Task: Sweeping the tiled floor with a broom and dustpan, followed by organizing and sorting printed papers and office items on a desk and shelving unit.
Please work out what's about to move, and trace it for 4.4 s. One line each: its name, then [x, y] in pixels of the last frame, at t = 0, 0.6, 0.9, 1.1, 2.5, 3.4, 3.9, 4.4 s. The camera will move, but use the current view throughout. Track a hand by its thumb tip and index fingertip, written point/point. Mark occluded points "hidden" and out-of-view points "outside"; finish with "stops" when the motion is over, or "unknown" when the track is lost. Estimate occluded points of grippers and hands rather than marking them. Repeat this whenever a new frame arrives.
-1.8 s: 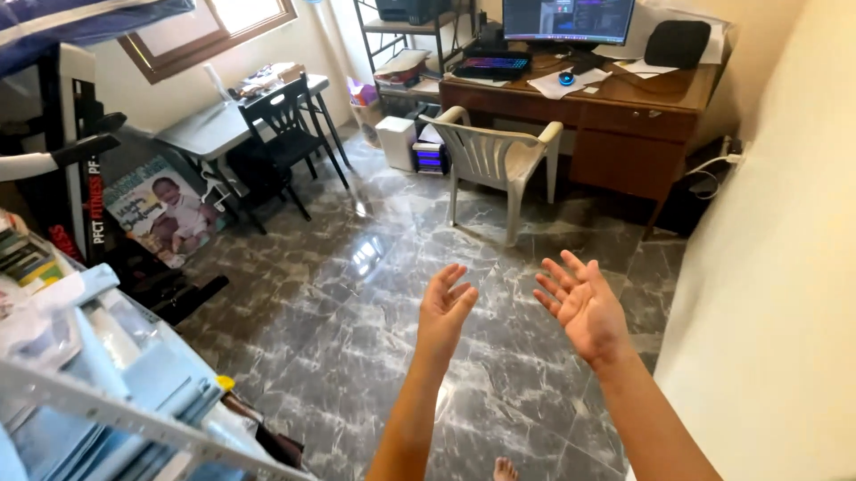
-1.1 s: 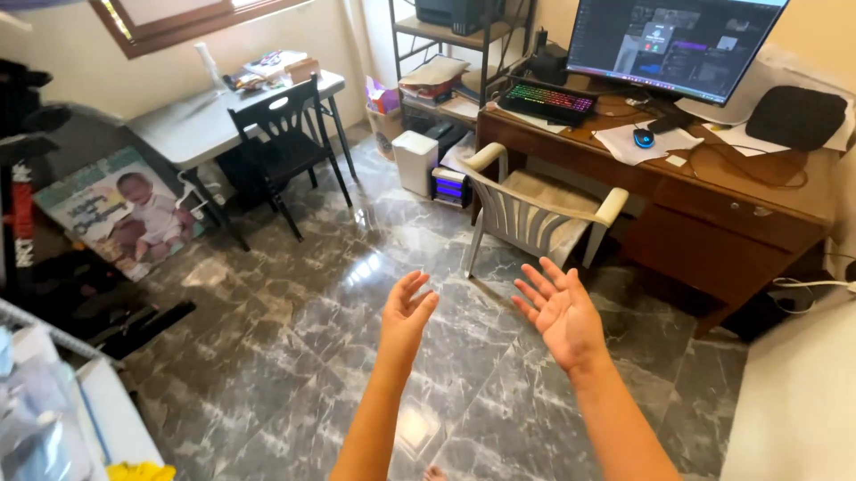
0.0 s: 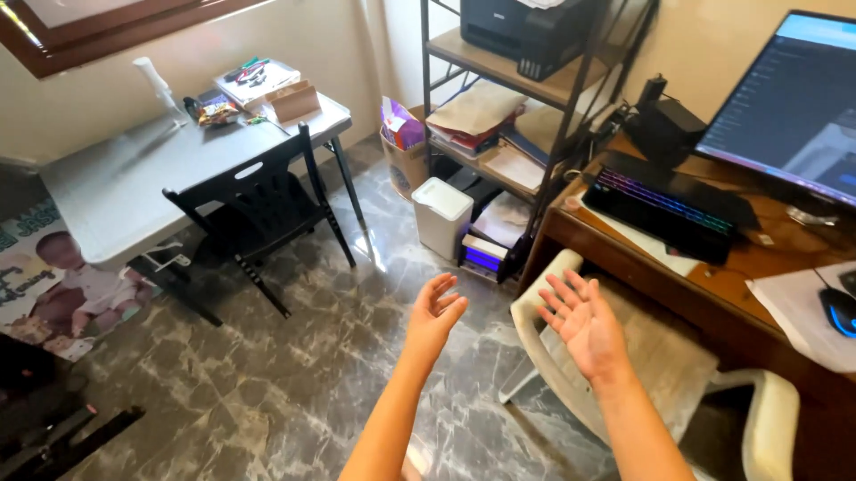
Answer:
small clear cup with reddish contents: [571, 203] [571, 203] [571, 203] [571, 203] [291, 127] [247, 134] [251, 136] hidden
small open cardboard box: [293, 102] [293, 102] [293, 102] [293, 102] [293, 102] [281, 129] [336, 123] [336, 123]
left hand: [462, 301]/[448, 273] [460, 217]/[458, 203] [487, 206]/[487, 195] [492, 206]/[494, 195] [295, 123]/[289, 119] [255, 137]/[243, 135] [259, 143]/[248, 139] [284, 127]/[269, 120]
right hand: [596, 280]/[564, 270] [518, 234]/[523, 231] [509, 232]/[530, 228] [511, 211]/[536, 194] [294, 127]/[286, 110] [270, 117]/[274, 115] [270, 117]/[272, 103] [297, 111]/[305, 102]

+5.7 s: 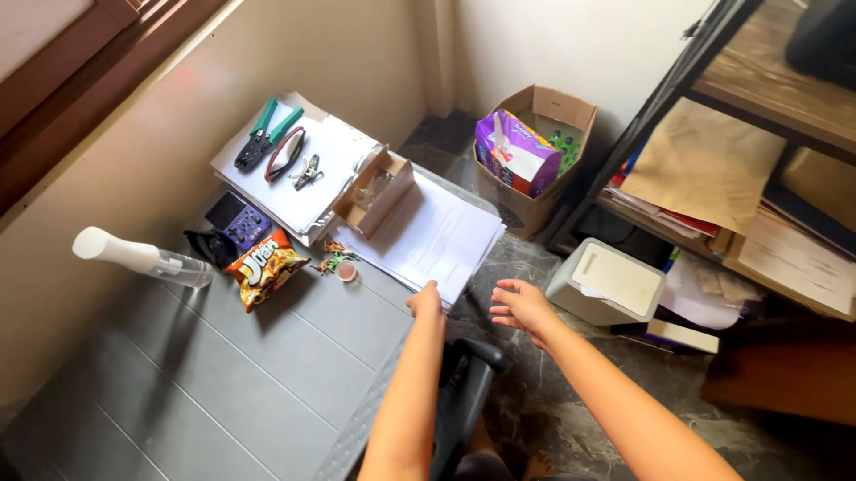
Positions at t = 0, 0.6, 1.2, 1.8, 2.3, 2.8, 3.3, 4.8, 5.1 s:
small open cardboard box: [376, 194] [376, 194] [393, 209] [377, 215] [389, 267] [389, 267] hidden hidden hidden
stack of printed text documents: [431, 238] [450, 240] [433, 248] [557, 236] [650, 238] outside outside outside outside
left hand: [435, 283]/[418, 298] [441, 285]/[443, 287] [381, 239]/[370, 220] [383, 243]/[371, 233] [579, 220]/[524, 178] outside/[851, 250] outside outside outside
right hand: [498, 291]/[499, 284] [477, 276]/[476, 283] [453, 261]/[450, 255] [626, 269]/[618, 259] [693, 346]/[685, 319] outside outside outside outside

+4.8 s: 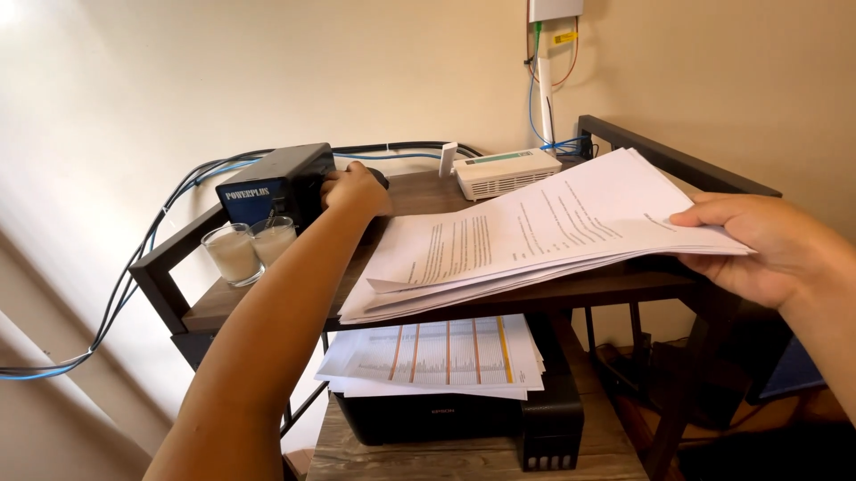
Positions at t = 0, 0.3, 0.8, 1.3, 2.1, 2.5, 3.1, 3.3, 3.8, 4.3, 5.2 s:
stack of printed text documents: [528, 238] [530, 249] [371, 268] [348, 258] [412, 291] [456, 247] [508, 235] [521, 228] [517, 241] [492, 269] [509, 252]
black zippered glasses case: [374, 180] [378, 168] [346, 143] [344, 150] [348, 159] [350, 162] [359, 177] [363, 179] [414, 181] [560, 219] [528, 201]
left hand: [385, 209]/[346, 171] [393, 187]/[351, 152] [363, 164]/[320, 133] [363, 169]/[316, 138] [364, 178]/[317, 145] [368, 181]/[317, 150] [368, 192]/[316, 164] [369, 195]/[317, 169] [401, 217]/[369, 162] [520, 235]/[512, 179] [436, 242]/[401, 220]
right hand: [683, 213]/[667, 212] [681, 249]/[659, 252] [416, 313]/[396, 307] [370, 289]/[350, 290] [544, 284]/[542, 290] [564, 184]/[553, 179] [595, 192]/[602, 159] [604, 180]/[600, 159] [573, 250]/[579, 238] [619, 243]/[637, 195] [557, 219]/[547, 167]

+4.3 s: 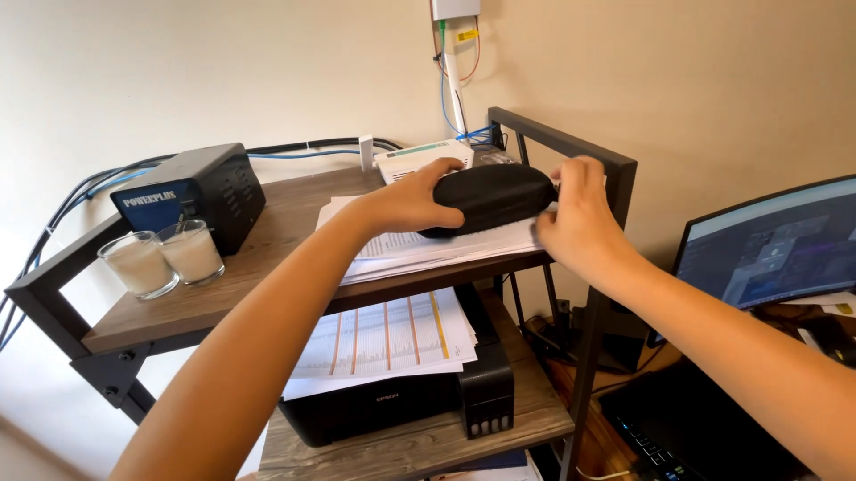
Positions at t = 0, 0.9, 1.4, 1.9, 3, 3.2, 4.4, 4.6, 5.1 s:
stack of printed text documents: [428, 243] [443, 229] [396, 245] [386, 227] [325, 261] stops
black zippered glasses case: [490, 196] [461, 182] [443, 201] stops
stack of papers with orange-striped tables: [385, 338] [385, 338] [385, 338] [385, 338] [385, 338] [385, 338] [366, 329] [370, 328] [367, 342]
left hand: [458, 215]/[448, 164] [381, 229]/[345, 211] [381, 284]/[376, 233] [380, 250]/[368, 220] outside/[463, 466] outside [307, 328]/[279, 326] [309, 331]/[294, 330] [306, 343]/[296, 343]
right hand: [546, 217]/[558, 173] [491, 199]/[479, 152] [452, 247]/[440, 213] [429, 254]/[406, 227] outside/[581, 452] outside [477, 321]/[490, 300] [479, 314]/[492, 295] [470, 316]/[484, 316]

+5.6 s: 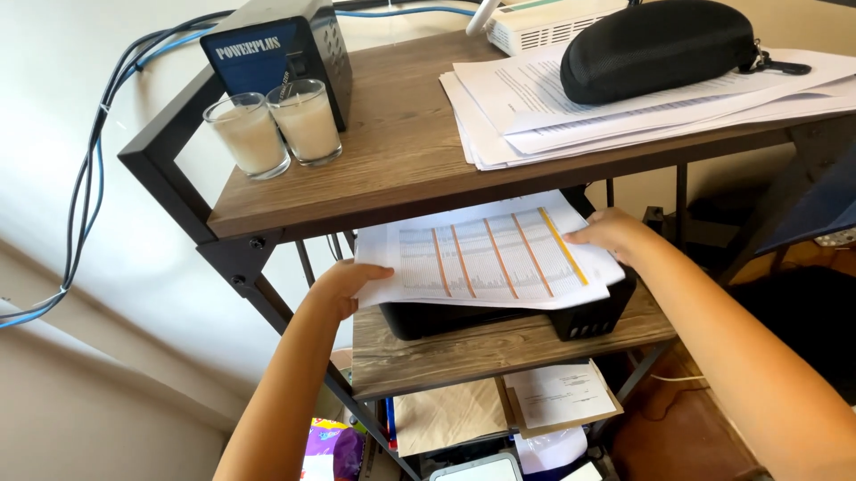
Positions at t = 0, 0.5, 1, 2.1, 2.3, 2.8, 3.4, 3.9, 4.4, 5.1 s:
stack of papers with orange-striped tables: [481, 255] [499, 333] [530, 433] outside outside outside outside outside outside outside
left hand: [391, 271]/[380, 269] [383, 347]/[374, 343] [398, 428]/[384, 398] outside outside outside outside outside outside outside
right hand: [567, 240]/[580, 238] [599, 294]/[590, 294] [602, 339]/[578, 333] outside outside outside outside outside outside outside

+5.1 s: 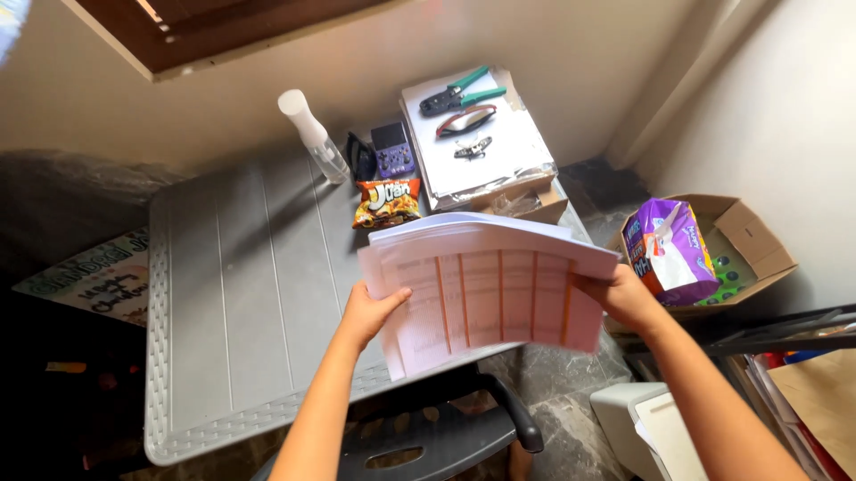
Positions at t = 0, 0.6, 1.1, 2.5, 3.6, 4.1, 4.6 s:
stack of papers with orange-striped tables: [488, 291] [507, 327] [491, 317] [467, 308] [464, 306] [464, 300] [486, 338]
stack of blank white sheets: hidden hidden hidden [333, 326] [458, 297] [459, 292] [452, 271]
left hand: [405, 288]/[400, 277] [392, 286]/[423, 281] [354, 301]/[395, 305] [286, 306]/[289, 290] [411, 304]/[401, 302] [407, 314]/[396, 306] [433, 326]/[404, 315]
right hand: [575, 279]/[568, 272] [590, 322]/[573, 318] [559, 320]/[548, 321] [517, 324]/[510, 319] [515, 311]/[507, 315] [523, 317]/[515, 319] [511, 310]/[511, 306]

